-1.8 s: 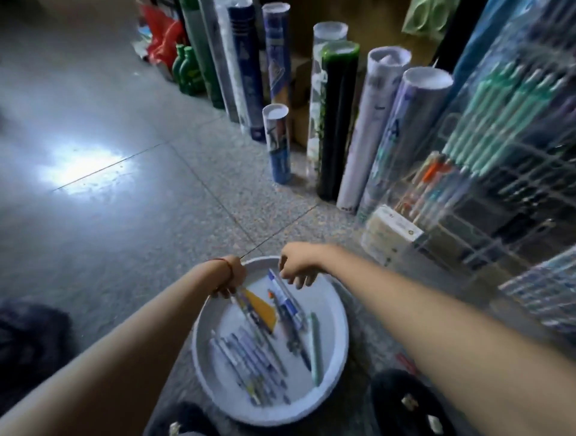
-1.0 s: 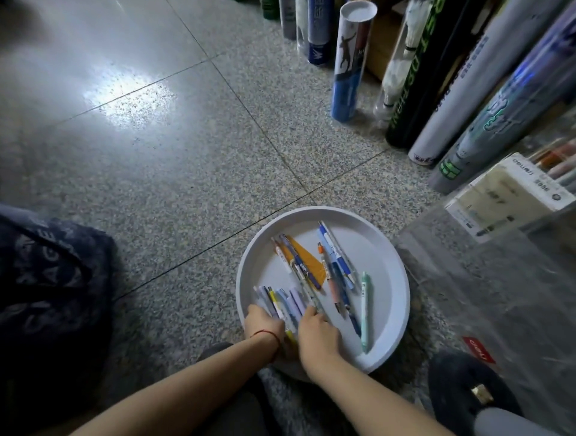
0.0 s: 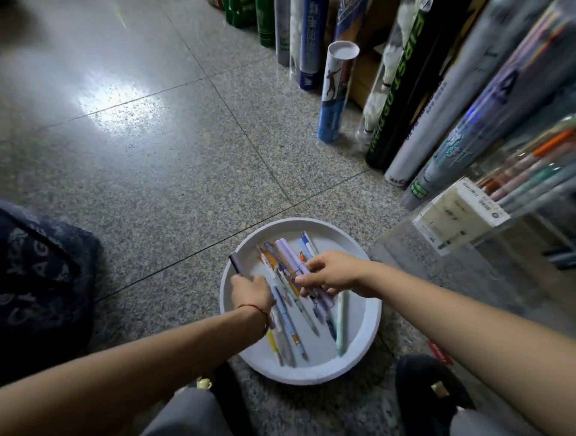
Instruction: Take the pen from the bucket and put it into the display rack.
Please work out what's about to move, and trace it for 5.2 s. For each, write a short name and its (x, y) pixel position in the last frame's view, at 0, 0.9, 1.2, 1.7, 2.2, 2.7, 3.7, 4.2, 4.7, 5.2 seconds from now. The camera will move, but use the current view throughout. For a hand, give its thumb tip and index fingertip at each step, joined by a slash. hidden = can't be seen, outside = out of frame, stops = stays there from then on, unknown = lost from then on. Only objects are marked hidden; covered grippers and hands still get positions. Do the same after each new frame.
lavender pen: (295, 263) outside hidden hidden outside outside (511, 239) (488, 259) (489, 256) (490, 253)
lavender pen: (289, 264) outside hidden hidden outside (458, 237) (470, 224) (482, 226) (518, 228) outside
lavender pen: (239, 270) outside hidden hidden outside (449, 244) (462, 228) (474, 231) (501, 238) (472, 210)
left hand: (255, 277)/(259, 281) outside unknown
right hand: (294, 279)/(299, 284) outside unknown

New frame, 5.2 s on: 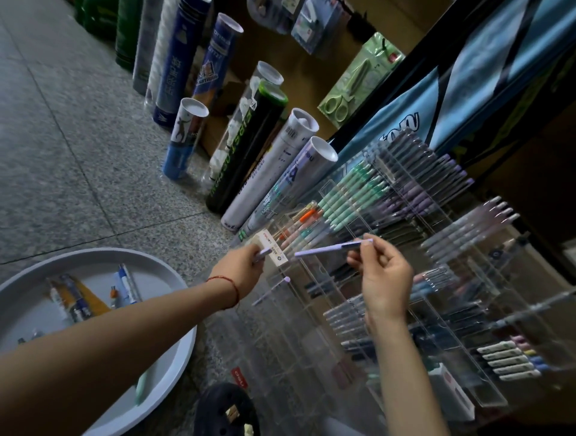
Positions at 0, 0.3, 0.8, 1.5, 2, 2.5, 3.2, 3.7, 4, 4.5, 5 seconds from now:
lavender pen: (333, 247) (297, 279) hidden hidden hidden hidden (273, 290) stops
lavender pen: (261, 254) (273, 266) (274, 296) (328, 270) (293, 292) (279, 302) (276, 296) stops
light blue pen: hidden hidden hidden hidden hidden hidden (82, 364) (82, 364) (82, 364) (77, 339) (70, 327)
light blue pen: hidden hidden hidden hidden hidden hidden hidden (113, 298) (113, 298) (113, 298) (125, 297)
left hand: (261, 257)/(258, 261) (269, 270)/(277, 261) (269, 273)/(275, 283) (271, 279)/(292, 260) (259, 282)/(288, 272) (258, 286)/(290, 272) (198, 249)/(218, 251) outside outside/(2, 389) (73, 332)/(67, 351) (58, 323)/(65, 323)
right hand: (364, 240)/(362, 232) (308, 273)/(304, 267) (285, 295)/(279, 285) (339, 268)/(344, 265) (295, 286)/(299, 283) (284, 297)/(287, 293) (283, 287)/(296, 274) (64, 377)/(79, 364) (44, 386)/(61, 378) (41, 375)/(44, 373) (139, 315)/(139, 312)

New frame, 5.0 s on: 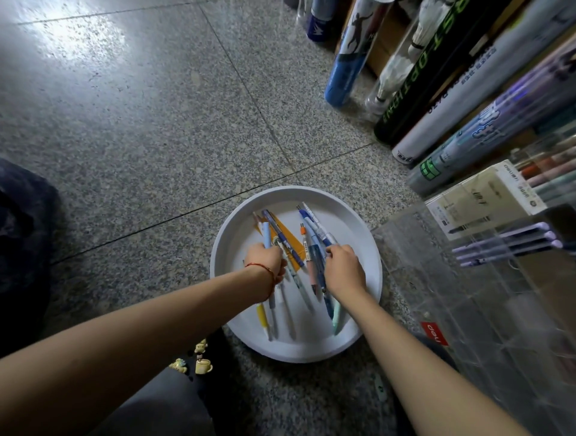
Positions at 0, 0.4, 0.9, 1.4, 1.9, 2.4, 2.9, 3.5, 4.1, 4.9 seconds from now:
light blue pen: (268, 252) (279, 250) (452, 233) (565, 326) (572, 306) (540, 249) (537, 243) (549, 244) hidden hidden
light blue pen: (319, 234) (320, 234) (517, 252) outside outside outside (539, 202) (538, 235) (565, 234) outside
left hand: (274, 253)/(280, 253) (289, 243)/(297, 249) (529, 244)/(555, 263) outside outside outside (550, 209)/(556, 216) (549, 246)/(544, 239) (549, 243)/(564, 261) (517, 255)/(554, 217)
right hand: (331, 252)/(328, 248) (328, 257)/(329, 268) (568, 261)/(556, 242) outside outside outside outside outside (567, 254)/outside outside

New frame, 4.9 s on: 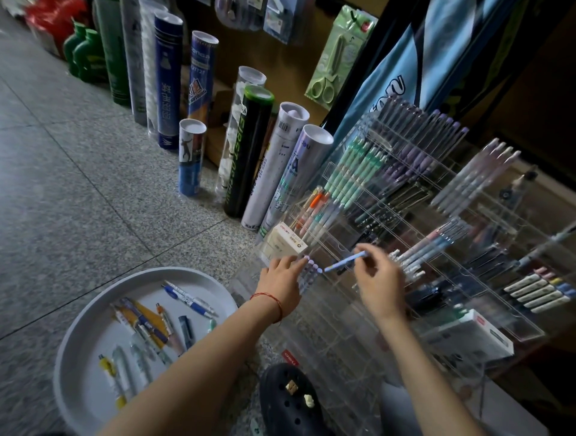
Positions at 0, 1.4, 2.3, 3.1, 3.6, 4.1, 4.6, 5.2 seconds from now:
light blue pen: (345, 262) (312, 289) stops
dark teal pen: (187, 333) (187, 333) (117, 358) (138, 301) (357, 176) (393, 187) (374, 241) (335, 253)
blue pen with lilac cap: (146, 322) (146, 322) (140, 319) (159, 295) (332, 182) (448, 144) (411, 262) (355, 282)
left hand: (294, 280)/(307, 251) (111, 343)/(122, 336) (132, 334)/(134, 339) (155, 277)/(165, 277) (362, 164)/(373, 160) (402, 147)/(410, 155) (380, 212)/(386, 233) (334, 228)/(337, 233)
right hand: (360, 258)/(357, 245) (228, 310)/(229, 294) (127, 365)/(129, 358) (154, 315)/(153, 323) (362, 120)/(354, 123) (510, 114)/(501, 112) (430, 241)/(431, 238) (363, 272)/(359, 271)

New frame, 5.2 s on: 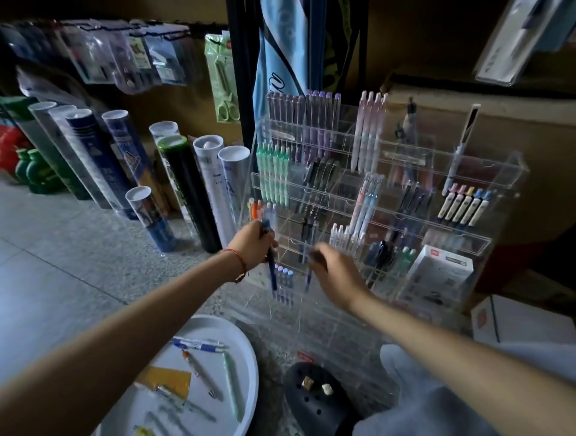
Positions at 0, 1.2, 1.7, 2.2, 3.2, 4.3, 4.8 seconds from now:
dark teal pen: (270, 256) (274, 246) (277, 194) (290, 213) hidden hidden hidden
pale translucent pen: (154, 431) (154, 431) (154, 431) (154, 431) (154, 431) (140, 419) (177, 354)
pale translucent pen: outside outside outside outside outside (119, 426) (158, 354)
left hand: (270, 232)/(273, 236) (288, 228)/(282, 231) (284, 197)/(274, 200) (270, 242)/(277, 202) (127, 433)/(138, 429) (162, 426)/outside (201, 345)/(202, 351)
right hand: (309, 259)/(306, 260) (291, 214)/(285, 206) (275, 193)/(276, 196) (287, 209)/(289, 204) (210, 354)/(206, 345) outside (201, 344)/(206, 341)

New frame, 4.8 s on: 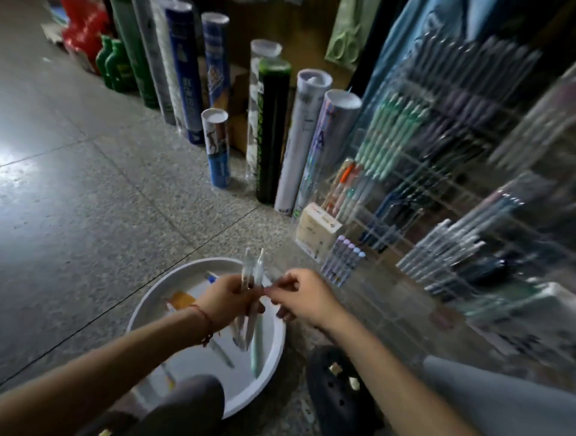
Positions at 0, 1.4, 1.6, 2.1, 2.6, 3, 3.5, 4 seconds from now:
pale translucent pen: (255, 297) outside outside outside (470, 262) (408, 261) (401, 282) (388, 293)
pale translucent pen: (245, 292) (498, 243) (536, 279) (435, 242) (433, 234) (355, 249) (376, 278) (378, 280)
left hand: (261, 290)/(263, 298) (485, 236)/(484, 272) (519, 275)/(520, 307) (425, 242)/(417, 259) (415, 242)/(421, 258) (350, 243)/(358, 254) (376, 266)/(373, 273) (382, 273)/(379, 279)
right hand: (263, 290)/(271, 290) outside outside outside (483, 236)/(473, 231) (420, 241)/(412, 239) (412, 271)/(405, 265) (392, 280)/(396, 258)

